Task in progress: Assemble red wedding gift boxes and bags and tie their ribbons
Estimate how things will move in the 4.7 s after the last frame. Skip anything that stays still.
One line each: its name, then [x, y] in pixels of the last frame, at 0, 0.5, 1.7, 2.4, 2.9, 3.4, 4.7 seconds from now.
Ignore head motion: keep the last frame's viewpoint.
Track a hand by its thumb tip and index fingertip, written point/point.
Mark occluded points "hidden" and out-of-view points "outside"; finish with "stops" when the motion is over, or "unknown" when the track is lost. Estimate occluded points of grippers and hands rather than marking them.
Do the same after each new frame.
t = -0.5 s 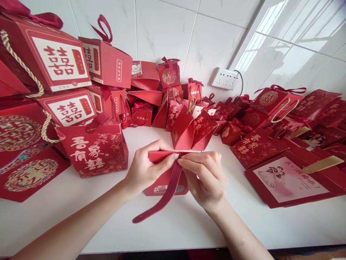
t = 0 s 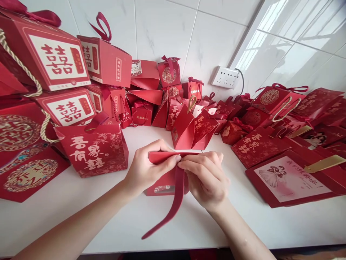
red gift box with window: [169, 173] [169, 174] [175, 176] [176, 178] [175, 170] [179, 174] [192, 240]
dark red ribbon strap: [174, 204] [171, 203] [178, 134] [183, 140] [198, 188] [224, 203] [229, 242]
left hand: [177, 155]/[172, 162] [174, 156]/[171, 164] [183, 160]/[180, 161] [180, 159]/[178, 165] [189, 189]/[187, 190] [192, 197]/[187, 202] [207, 241]/outside
right hand: [189, 161]/[180, 167] [190, 161]/[179, 165] [184, 155]/[190, 165] [188, 157]/[192, 164] [219, 186]/[204, 188] [224, 186]/[218, 191] [206, 238]/[210, 246]

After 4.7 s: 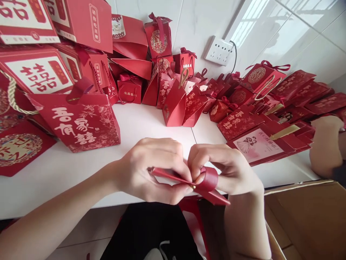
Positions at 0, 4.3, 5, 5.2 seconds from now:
red gift box with window: [181, 181] outside [187, 223] [180, 200]
dark red ribbon strap: [208, 178] outside [226, 220] [194, 162]
left hand: [192, 179]/[189, 189] outside [199, 212]/[199, 215] [187, 172]/[186, 175]
right hand: [191, 178]/[194, 184] outside [213, 218]/[205, 221] [194, 172]/[190, 176]

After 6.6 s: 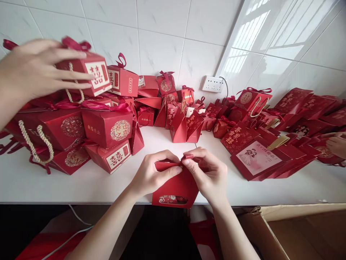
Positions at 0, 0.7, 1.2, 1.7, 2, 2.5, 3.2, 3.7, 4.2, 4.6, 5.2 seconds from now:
red gift box with window: [175, 186] [179, 198] [181, 197] [182, 203] [182, 205] [183, 207] [184, 209] [180, 193] [166, 169] [171, 172] [166, 181]
dark red ribbon strap: [187, 158] [200, 244] [204, 253] outside outside outside outside [191, 164] [172, 138] [173, 143] [178, 156]
left hand: [182, 167]/[182, 167] [185, 223]/[192, 224] [187, 223]/[192, 229] [185, 231]/[196, 221] [187, 232]/[193, 226] [189, 236]/[189, 244] [187, 222]/[191, 243] [185, 172]/[183, 176] [168, 143]/[165, 149] [177, 174]/[182, 150] [171, 155]/[175, 154]
right hand: [184, 159]/[184, 161] [191, 223]/[188, 212] [193, 227]/[195, 229] [195, 228]/[194, 233] [194, 231]/[195, 238] [197, 243]/[194, 246] [199, 244]/[192, 240] [189, 170]/[190, 178] [173, 140]/[172, 147] [176, 151]/[171, 140] [178, 158]/[173, 160]

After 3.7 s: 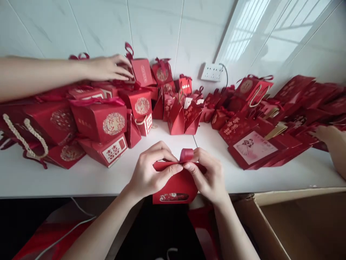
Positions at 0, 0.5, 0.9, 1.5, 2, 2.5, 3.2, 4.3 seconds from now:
red gift box with window: [175, 184] [162, 161] [167, 163] [162, 173] [165, 175] [167, 171] [167, 174] [170, 166]
dark red ribbon strap: [187, 155] [168, 129] [169, 135] [174, 148] [175, 141] stops
left hand: [181, 163]/[178, 167] [163, 135]/[161, 141] [173, 166]/[177, 142] [166, 147]/[170, 146] [171, 145]/[171, 148] [172, 145]/[169, 152] [174, 148]/[169, 152] [169, 148]/[168, 146]
right hand: [184, 161]/[186, 169] [169, 132]/[168, 139] [171, 143]/[167, 132] [174, 150]/[169, 152] [172, 152]/[171, 147] [177, 148]/[172, 153] [177, 152]/[173, 153] [177, 149]/[176, 153]

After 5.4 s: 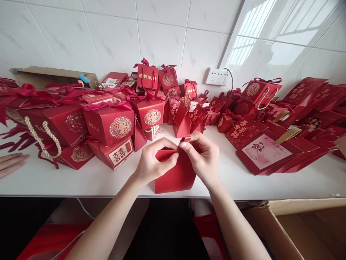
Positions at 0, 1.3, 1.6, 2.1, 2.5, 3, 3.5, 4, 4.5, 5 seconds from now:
red gift box with window: [175, 173] [175, 169] [174, 171] [175, 170] [177, 176] [177, 182] [177, 172] stops
dark red ribbon strap: [184, 141] [178, 143] [179, 143] [178, 143] [181, 147] [181, 148] [175, 142] [180, 145] [186, 143] [182, 145]
right hand: [180, 141]/[183, 145] [181, 150]/[182, 153] [182, 150]/[182, 153] [256, 138]/[238, 125] [249, 140]/[250, 131] [189, 94]/[173, 98] [271, 140]/[253, 133] [187, 151]/[188, 151] [187, 142]/[187, 146] [185, 151]/[183, 152]

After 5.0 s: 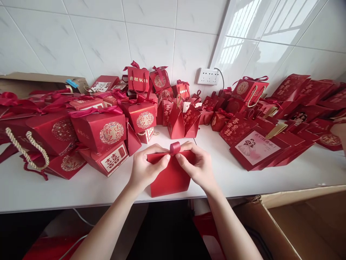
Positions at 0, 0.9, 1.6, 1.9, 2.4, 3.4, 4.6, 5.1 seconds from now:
red gift box with window: [171, 176] [171, 175] [171, 176] [169, 178] [169, 185] [165, 184] [184, 172] [185, 169]
dark red ribbon strap: [175, 148] [173, 142] [173, 143] [172, 142] [173, 145] [169, 145] [188, 144] [190, 145]
left hand: [168, 155]/[171, 156] [170, 151]/[177, 149] [169, 153]/[177, 146] [169, 154]/[178, 148] [168, 156]/[177, 150] [166, 157]/[178, 152] [182, 152]/[182, 145] [184, 153]/[186, 153]
right hand: [177, 154]/[175, 155] [176, 155]/[176, 156] [178, 155]/[176, 156] [177, 156]/[176, 157] [175, 154]/[174, 158] [174, 154]/[173, 161] [192, 154]/[192, 158] [192, 154]/[193, 158]

